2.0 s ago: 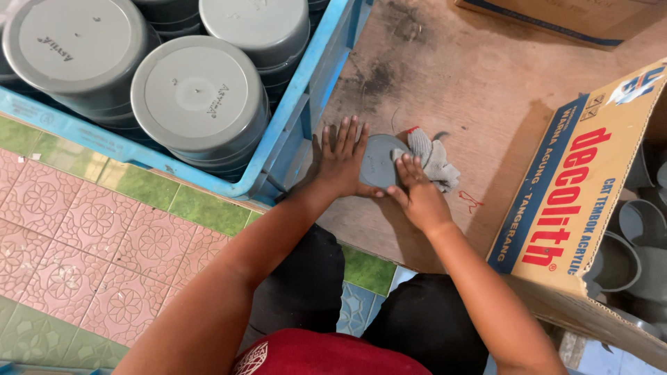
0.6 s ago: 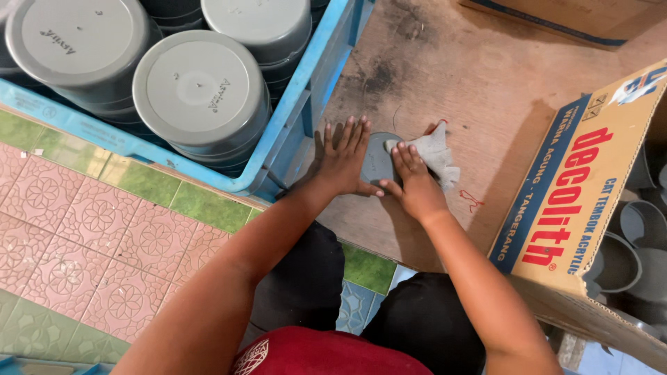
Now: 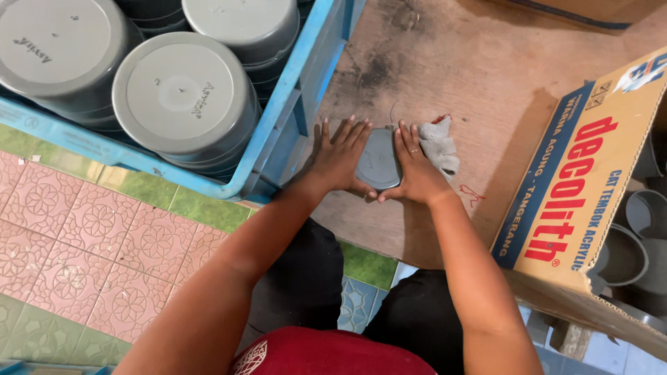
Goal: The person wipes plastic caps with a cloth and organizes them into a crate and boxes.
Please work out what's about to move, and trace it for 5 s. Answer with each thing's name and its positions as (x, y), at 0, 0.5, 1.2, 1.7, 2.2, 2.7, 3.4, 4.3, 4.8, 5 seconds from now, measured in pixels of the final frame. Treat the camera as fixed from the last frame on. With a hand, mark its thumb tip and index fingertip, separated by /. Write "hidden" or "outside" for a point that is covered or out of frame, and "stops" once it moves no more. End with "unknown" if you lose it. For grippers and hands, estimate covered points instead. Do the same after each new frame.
large gray plastic cap: (378, 158) (380, 159) (380, 160) (378, 161) (382, 163) (381, 155) (380, 155) (414, 90) outside outside
left hand: (378, 198)/(370, 125) (379, 194)/(373, 126) (380, 196)/(371, 128) (377, 195)/(371, 126) (379, 199)/(374, 129) (381, 191)/(372, 120) (375, 191)/(372, 122) (412, 172)/(383, 27) (232, 53)/outside (170, 6)/outside
right hand: (377, 206)/(397, 132) (378, 202)/(396, 135) (379, 204)/(397, 133) (379, 205)/(397, 132) (380, 207)/(400, 137) (382, 198)/(399, 130) (383, 196)/(398, 127) (438, 178)/(440, 25) (244, 47)/outside outside

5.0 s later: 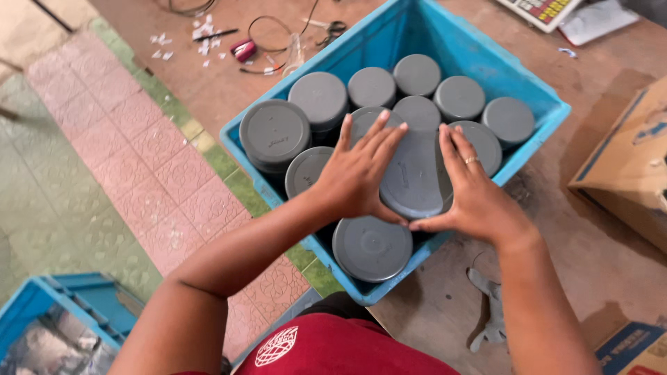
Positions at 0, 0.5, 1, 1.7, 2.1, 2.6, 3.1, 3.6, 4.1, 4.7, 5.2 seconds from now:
large gray plastic cap: (415, 174) (334, 89) (317, 75) (316, 86) (313, 85) (313, 89) (311, 85) (313, 85) (314, 85) (320, 86) (320, 86)
left hand: (403, 227)/(402, 128) (344, 141)/(310, 48) (324, 116)/(291, 47) (325, 120)/(294, 65) (327, 113)/(292, 64) (317, 109)/(291, 67) (320, 90)/(293, 56) (321, 101)/(294, 59) (324, 105)/(300, 56) (328, 104)/(303, 52) (344, 108)/(321, 50)
right hand: (415, 231)/(444, 129) (351, 145)/(348, 46) (331, 121)/(323, 42) (328, 125)/(322, 56) (324, 129)/(319, 57) (323, 120)/(313, 58) (319, 119)/(312, 59) (315, 115)/(311, 56) (315, 112)/(311, 53) (322, 108)/(316, 44) (338, 111)/(335, 43)

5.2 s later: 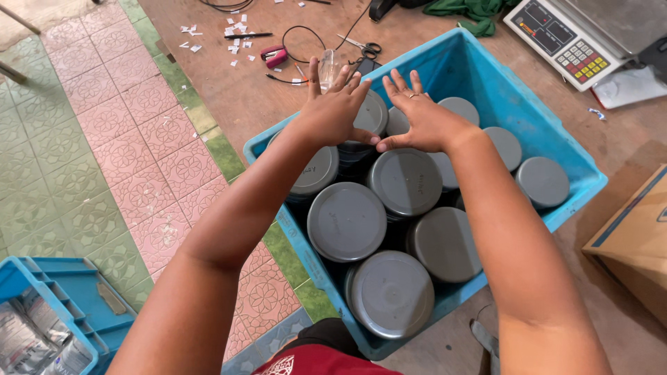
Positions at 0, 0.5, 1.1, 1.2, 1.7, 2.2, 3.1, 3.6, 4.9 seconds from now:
left hand: (382, 144)/(367, 80) (441, 241)/(449, 164) outside/(500, 369) outside outside outside outside outside outside
right hand: (377, 149)/(384, 78) (440, 254)/(458, 168) outside outside outside outside outside outside outside

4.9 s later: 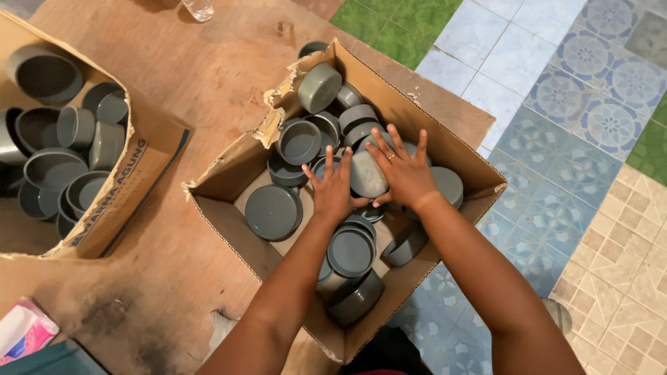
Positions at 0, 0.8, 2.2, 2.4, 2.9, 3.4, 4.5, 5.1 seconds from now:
gray cloth glove rag: (220, 329) (220, 329) (220, 329) (220, 329) (231, 338) (219, 351) (233, 368) (237, 368)
small gray plastic cap: (368, 174) (243, 226) outside outside outside outside outside outside
left hand: (367, 202)/(349, 150) (269, 249)/(226, 181) outside outside outside outside outside outside
right hand: (376, 206)/(369, 145) (275, 252)/(253, 172) outside outside/(200, 373) (242, 350)/(221, 355) (230, 352)/(210, 361) outside outside

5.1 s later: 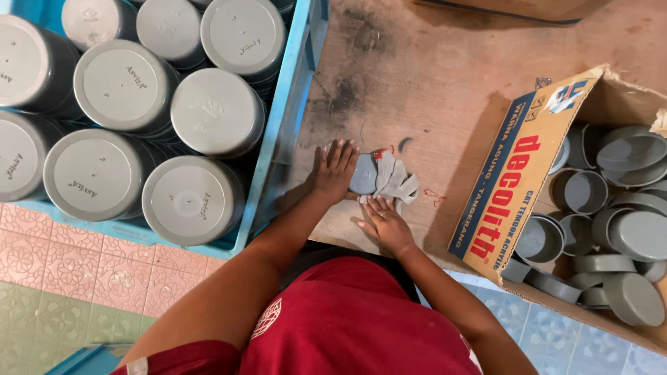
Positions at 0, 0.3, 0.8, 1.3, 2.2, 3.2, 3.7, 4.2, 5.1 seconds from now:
gray cloth glove rag: (393, 178) (393, 176) (395, 175) (398, 172) (395, 163) (395, 163) (397, 163) (394, 162) (398, 158)
left hand: (356, 200)/(358, 149) (353, 199)/(356, 149) (357, 198)/(356, 150) (366, 199)/(357, 151) (363, 188)/(352, 147) (355, 183)/(347, 150) (360, 195)/(361, 143) (359, 173)/(349, 146) (364, 189)/(366, 135)
right hand: (358, 224)/(361, 200) (353, 211)/(358, 186) (356, 209)/(361, 184) (356, 198)/(363, 172) (356, 188)/(363, 163) (352, 184)/(364, 159) (358, 190)/(366, 163) (357, 195)/(362, 170) (360, 178)/(366, 155)

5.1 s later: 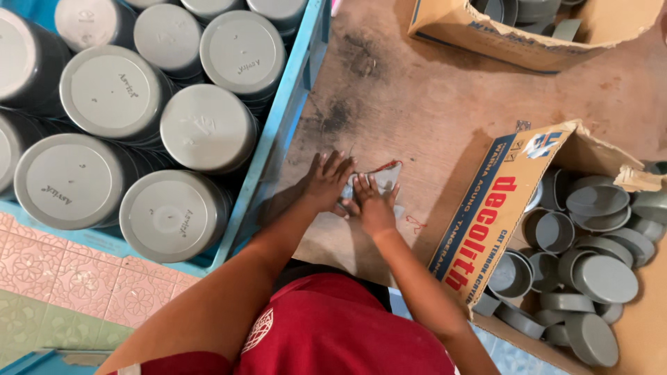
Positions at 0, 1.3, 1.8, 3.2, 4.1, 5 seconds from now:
left hand: (349, 212)/(355, 161) (344, 203)/(340, 171) (346, 209)/(338, 170) (340, 211)/(342, 169) (348, 201)/(346, 174) (343, 201)/(336, 167)
right hand: (346, 202)/(354, 179) (340, 217)/(348, 194) (342, 204)/(351, 184) (338, 215)/(344, 195) (344, 216)/(348, 194) (334, 217)/(343, 194)

